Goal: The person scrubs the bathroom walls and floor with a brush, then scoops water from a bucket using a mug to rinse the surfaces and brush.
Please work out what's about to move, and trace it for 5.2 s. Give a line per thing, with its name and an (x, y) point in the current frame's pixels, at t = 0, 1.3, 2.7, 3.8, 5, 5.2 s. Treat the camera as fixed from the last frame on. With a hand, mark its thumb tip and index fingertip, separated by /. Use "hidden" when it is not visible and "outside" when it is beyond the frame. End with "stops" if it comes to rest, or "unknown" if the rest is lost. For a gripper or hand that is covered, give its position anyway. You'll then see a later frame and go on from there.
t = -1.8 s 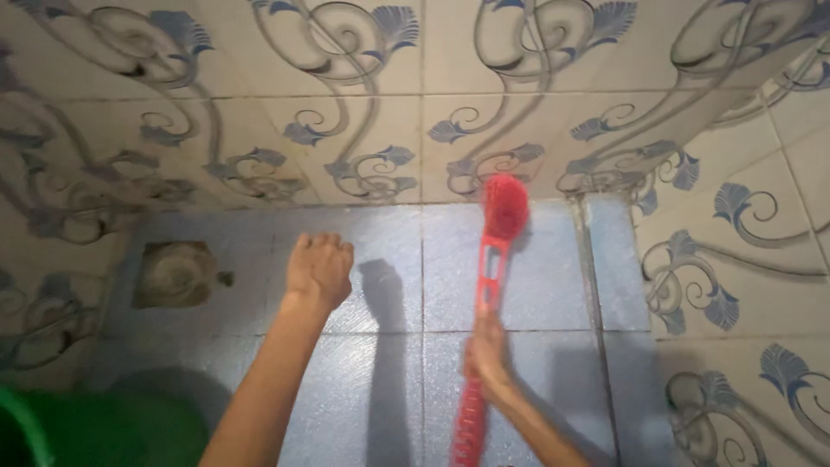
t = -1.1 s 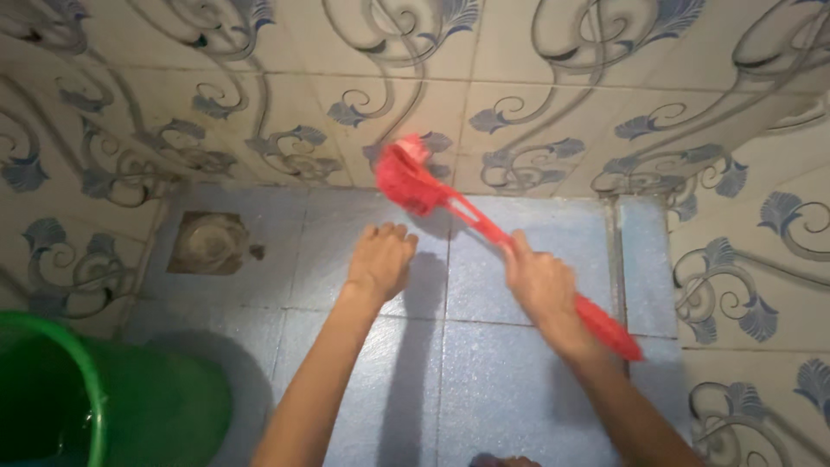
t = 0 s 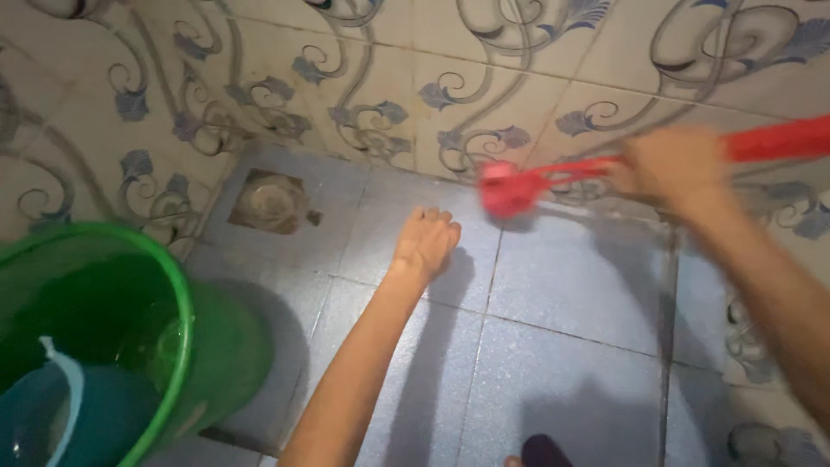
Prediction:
red long-handled scrub brush: (648, 158) (697, 86) (751, 143) (527, 127) (495, 147) (515, 181)
left hand: (442, 244)/(447, 236) (482, 220)/(492, 208) (488, 252)/(497, 240) (459, 261)/(471, 244) (453, 242)/(459, 225) (448, 236)/(452, 225)
right hand: (617, 176)/(646, 171) (725, 100)/(776, 95) (730, 160)/(775, 144) (513, 130)/(547, 142) (491, 143)/(513, 162) (483, 159)/(514, 173)

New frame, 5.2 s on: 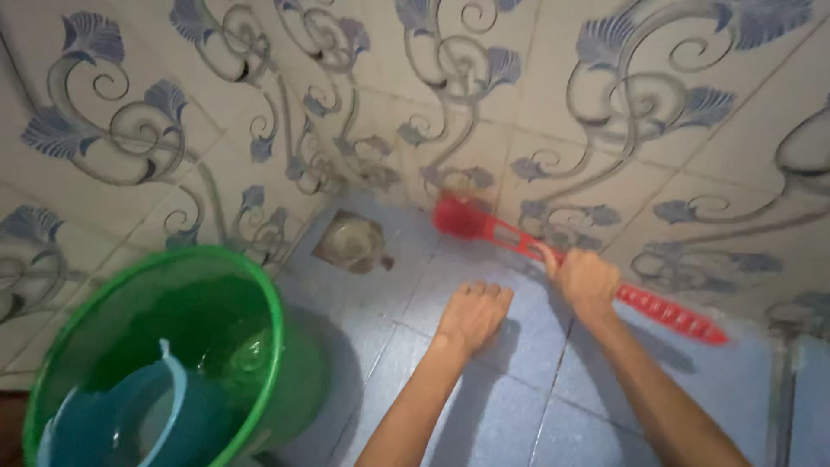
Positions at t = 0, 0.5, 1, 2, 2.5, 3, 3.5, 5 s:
red long-handled scrub brush: (571, 266) (555, 249) (505, 226) (516, 282) (460, 264) (395, 265) (422, 298) (367, 313)
left hand: (493, 311)/(500, 301) (512, 325)/(511, 302) (439, 320)/(443, 306) (465, 309)/(458, 296) (476, 288)/(501, 294) (393, 274)/(416, 288) (416, 311)/(434, 340) (375, 342)/(383, 350)
right hand: (540, 240)/(571, 256) (519, 235)/(554, 249) (482, 215)/(505, 230) (501, 263)/(518, 288) (463, 271)/(466, 277) (422, 278)/(421, 266) (477, 293)/(476, 280) (508, 308)/(501, 303)

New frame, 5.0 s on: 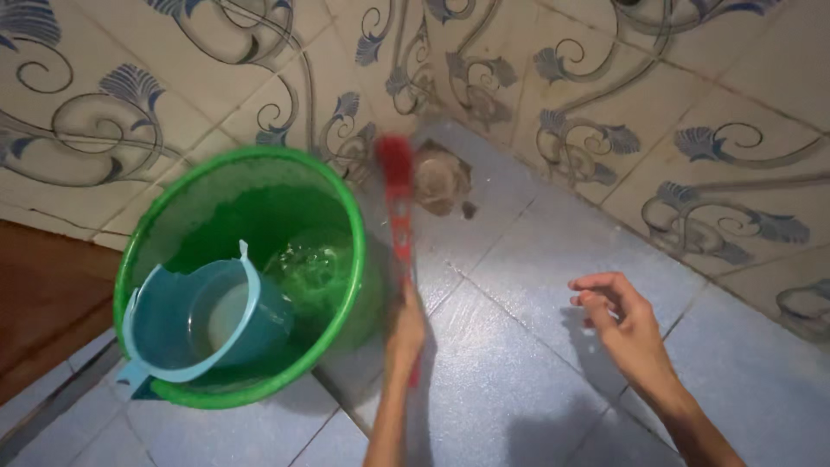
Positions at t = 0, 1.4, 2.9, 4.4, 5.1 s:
red long-handled scrub brush: (403, 257) (456, 238) (424, 217) (427, 98) (407, 208)
left hand: (409, 290)/(412, 298) (419, 289)/(428, 262) (402, 259)/(416, 234) (404, 260)/(419, 236) (405, 247)/(412, 231)
right hand: (589, 294)/(579, 286) (451, 254)/(456, 255) (425, 231)/(426, 236) (425, 150)/(426, 160) (415, 260)/(405, 234)

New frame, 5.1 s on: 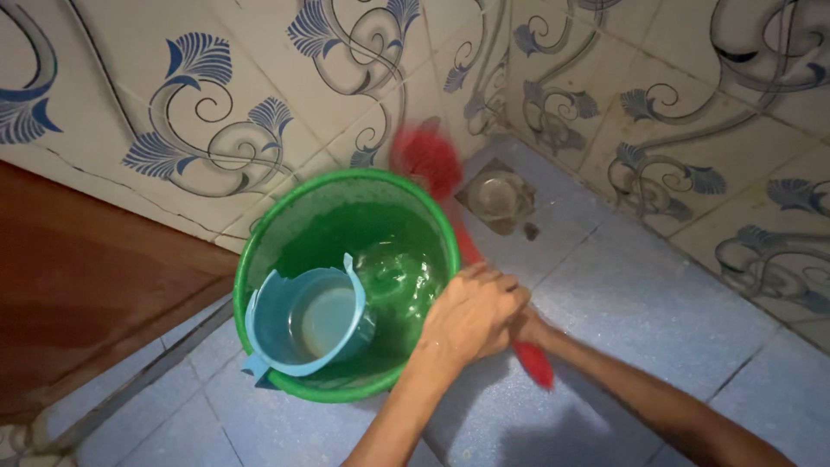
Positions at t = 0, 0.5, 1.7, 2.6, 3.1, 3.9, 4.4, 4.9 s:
red long-handled scrub brush: (477, 266) (495, 269) (508, 286) (515, 280) (527, 343) (319, 408) (354, 429) (383, 421)
green plastic bucket: (348, 285) (348, 285) (348, 285) (382, 285) (400, 411) outside outside outside
left hand: (504, 319)/(513, 305) (504, 320)/(518, 298) (371, 425)/(377, 388) (406, 359)/(410, 358) (373, 411)/(390, 387) outside outside outside/(293, 445)
right hand: (482, 317)/(474, 291) (495, 311)/(491, 282) (493, 255)/(494, 287) (475, 284)/(485, 289) (473, 351)/(482, 351) (264, 452)/(272, 436) (304, 447)/(315, 440) (341, 430)/(348, 428)

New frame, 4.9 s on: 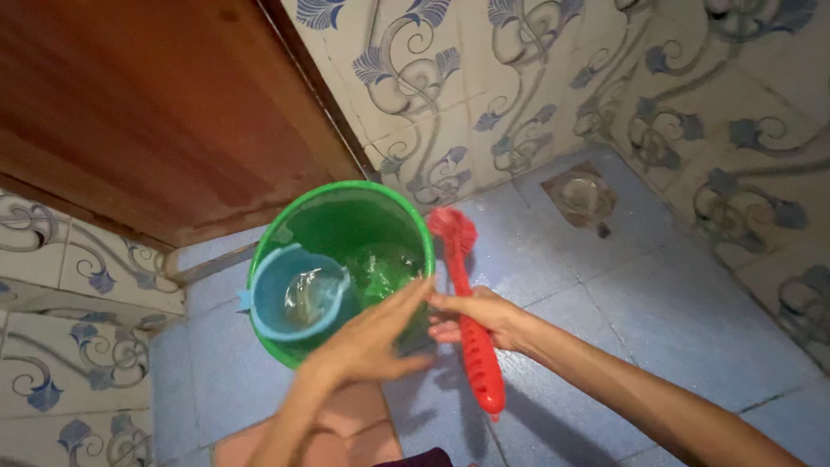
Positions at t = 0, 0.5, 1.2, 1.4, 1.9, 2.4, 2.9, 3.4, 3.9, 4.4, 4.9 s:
red long-handled scrub brush: (467, 306) (545, 291) (478, 307) (549, 279) (512, 280) (470, 300) (519, 364) (498, 325) (514, 323) (540, 349) (529, 292)
green plastic bucket: (342, 276) (377, 249) stops
left hand: (419, 365)/(422, 283) (468, 258)/(474, 235) (443, 273)/(443, 280) (448, 277)/(448, 285) (443, 258)/(443, 262) (442, 244)/(450, 239) (446, 253)/(454, 246) (450, 255)/(452, 252) (447, 253)/(451, 253) (464, 249)/(478, 237) (458, 262)/(472, 247)
right hand: (437, 303)/(435, 311) (534, 292)/(542, 292) (474, 305)/(484, 304) (542, 280)/(553, 276) (506, 280)/(516, 278) (468, 287)/(462, 301) (519, 357)/(506, 375) (494, 330)/(474, 310) (500, 317)/(492, 313) (529, 343)/(534, 335) (523, 279)/(531, 283)

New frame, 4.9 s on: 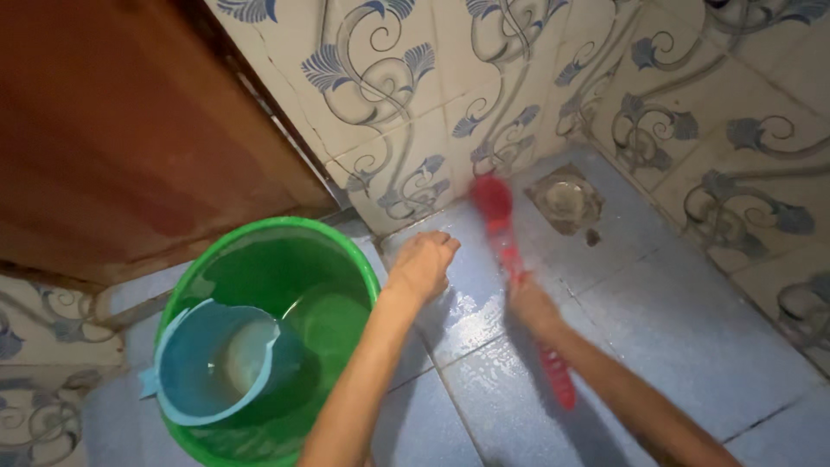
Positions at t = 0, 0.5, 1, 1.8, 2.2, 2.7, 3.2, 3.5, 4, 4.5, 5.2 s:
red long-handled scrub brush: (521, 288) (525, 281) (588, 239) (571, 281) (592, 293) (585, 323) (616, 346) (607, 355) (600, 341) (632, 312) (535, 292)
left hand: (437, 269)/(453, 249) (426, 276)/(437, 261) (428, 280)/(438, 265) (430, 283)/(450, 260) (426, 283)/(448, 264) (431, 287)/(452, 269) (430, 294)/(453, 273) (439, 285)/(458, 268) (509, 320)/(518, 315) (509, 347)/(521, 340) (463, 333)/(476, 320)
right hand: (513, 275)/(523, 278) (515, 272)/(528, 272) (571, 239)/(579, 224) (561, 272)/(573, 276) (585, 283)/(597, 286) (583, 316)/(594, 309) (605, 350)/(610, 333) (602, 350)/(608, 334) (596, 343)/(601, 328) (609, 318)/(621, 306) (528, 291)/(536, 282)

